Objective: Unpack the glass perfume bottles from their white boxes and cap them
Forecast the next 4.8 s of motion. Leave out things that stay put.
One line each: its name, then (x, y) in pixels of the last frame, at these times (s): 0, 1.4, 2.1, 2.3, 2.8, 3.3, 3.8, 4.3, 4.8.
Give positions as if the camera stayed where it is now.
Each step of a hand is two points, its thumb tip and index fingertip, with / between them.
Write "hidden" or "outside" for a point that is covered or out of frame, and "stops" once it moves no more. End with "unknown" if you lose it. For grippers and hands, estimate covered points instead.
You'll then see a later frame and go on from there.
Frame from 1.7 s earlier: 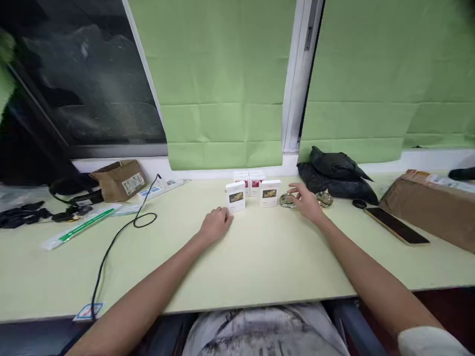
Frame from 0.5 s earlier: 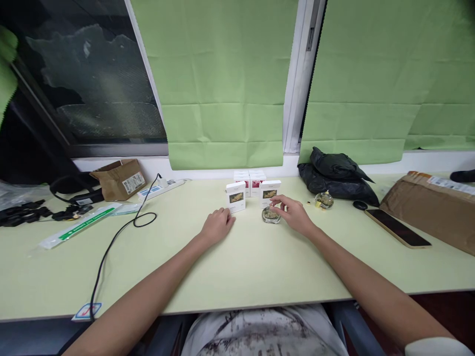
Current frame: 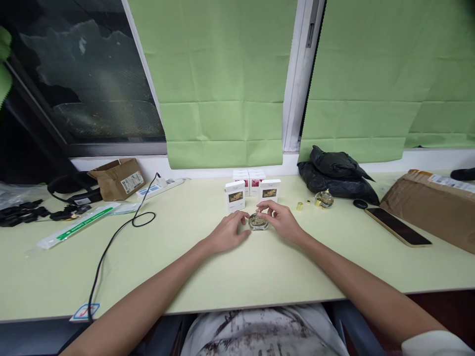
gold perfume cap: (300, 206) (299, 206) (299, 205) (299, 205) (295, 203) (283, 206) (279, 212) (274, 218) (268, 226)
right hand: (260, 214)/(258, 208) (308, 203)/(308, 201) unknown

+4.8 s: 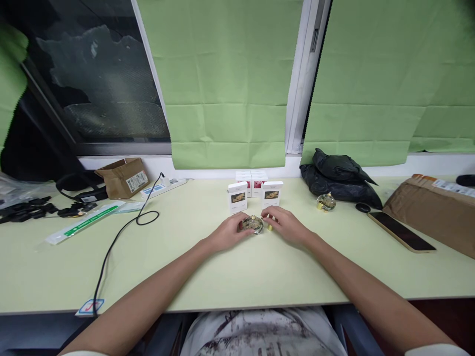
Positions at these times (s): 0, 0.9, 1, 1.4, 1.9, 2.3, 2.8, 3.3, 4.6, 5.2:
right hand: (266, 218)/(262, 219) (258, 216)/(251, 214) stops

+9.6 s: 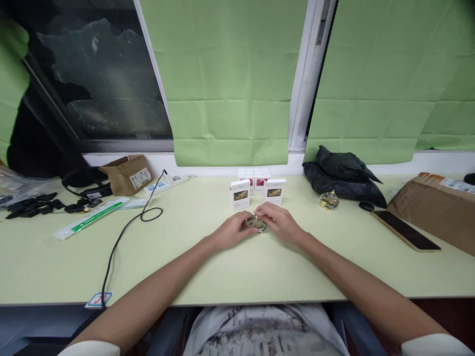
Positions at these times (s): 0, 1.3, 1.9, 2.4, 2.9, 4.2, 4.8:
gold perfume cap: hidden hidden (274, 220) (262, 205) (257, 212) stops
left hand: (259, 230)/(258, 222) (258, 230)/(256, 224) (258, 230)/(256, 223) (258, 229)/(256, 224) (258, 229)/(256, 224) (259, 230)/(256, 225) (250, 222)/(251, 211)
right hand: (262, 216)/(257, 219) (258, 217)/(256, 210) (273, 224)/(275, 219) (269, 206)/(263, 202) (263, 213)/(254, 210) (262, 217)/(255, 215) (261, 217)/(255, 208)

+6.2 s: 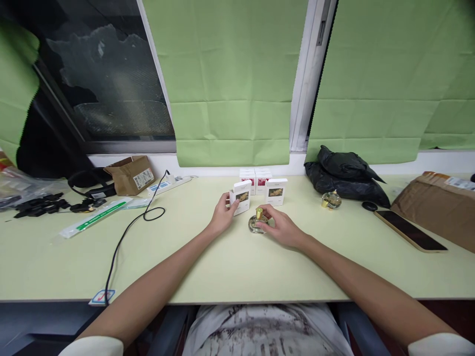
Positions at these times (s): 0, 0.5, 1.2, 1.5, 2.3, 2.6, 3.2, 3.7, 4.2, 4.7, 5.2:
round glass perfume bottle: (257, 224) (257, 224) (257, 225) (257, 216) (264, 204) (260, 208) (258, 209) (257, 208) (256, 209) (262, 205) hidden
gold perfume cap: (259, 213) (259, 213) (260, 214) (265, 210) (279, 201) (275, 205) (272, 206) (271, 205) (269, 206) (267, 197) (263, 201)
white perfume box with gold picture: (241, 197) (241, 198) (247, 200) (247, 202) (259, 213) (257, 213) (258, 215) (257, 215) (258, 216) (262, 222) (262, 223)
left hand: (239, 200)/(236, 196) (240, 201)/(235, 196) (236, 206)/(241, 196) (234, 207)/(243, 197) (247, 217)/(255, 205) (245, 215)/(253, 204) (247, 217)/(254, 207) (248, 217)/(254, 207) (248, 218)/(253, 209) (261, 218)/(261, 213) (260, 218)/(261, 212)
right hand: (259, 224)/(258, 212) (260, 223)/(258, 211) (258, 224)/(260, 220) (263, 220)/(261, 212) (272, 208)/(272, 199) (268, 212)/(267, 203) (267, 213)/(265, 204) (267, 212)/(264, 203) (266, 214)/(262, 204) (275, 205)/(269, 194) (269, 215)/(265, 197)

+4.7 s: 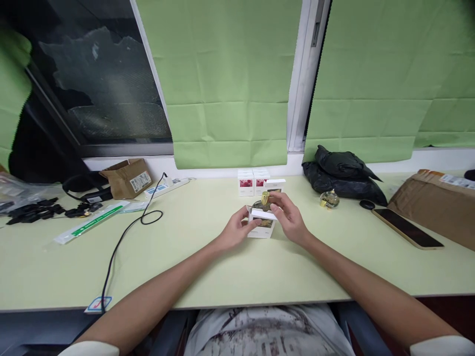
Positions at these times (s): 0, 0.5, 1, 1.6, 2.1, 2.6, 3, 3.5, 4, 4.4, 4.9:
white perfume box with gold picture: (261, 223) (261, 224) (261, 223) (261, 223) (255, 217) stops
left hand: (260, 219)/(260, 214) (259, 219)/(260, 213) (260, 220)/(260, 214) (260, 220)/(261, 213) (255, 216)/(255, 209) (251, 214)/(250, 206) (249, 213)/(245, 201) (248, 215)/(247, 205) (249, 213)/(246, 202) (249, 214)/(247, 203) (251, 217)/(245, 206)
right hand: (274, 206)/(268, 195) (267, 216)/(263, 198) (262, 219)/(260, 206) (261, 219)/(259, 210) (265, 216)/(263, 207) (265, 220)/(260, 214) (263, 221)/(259, 206) (264, 222)/(259, 206) (264, 218)/(262, 199) (264, 217)/(262, 201) (264, 218)/(260, 205)

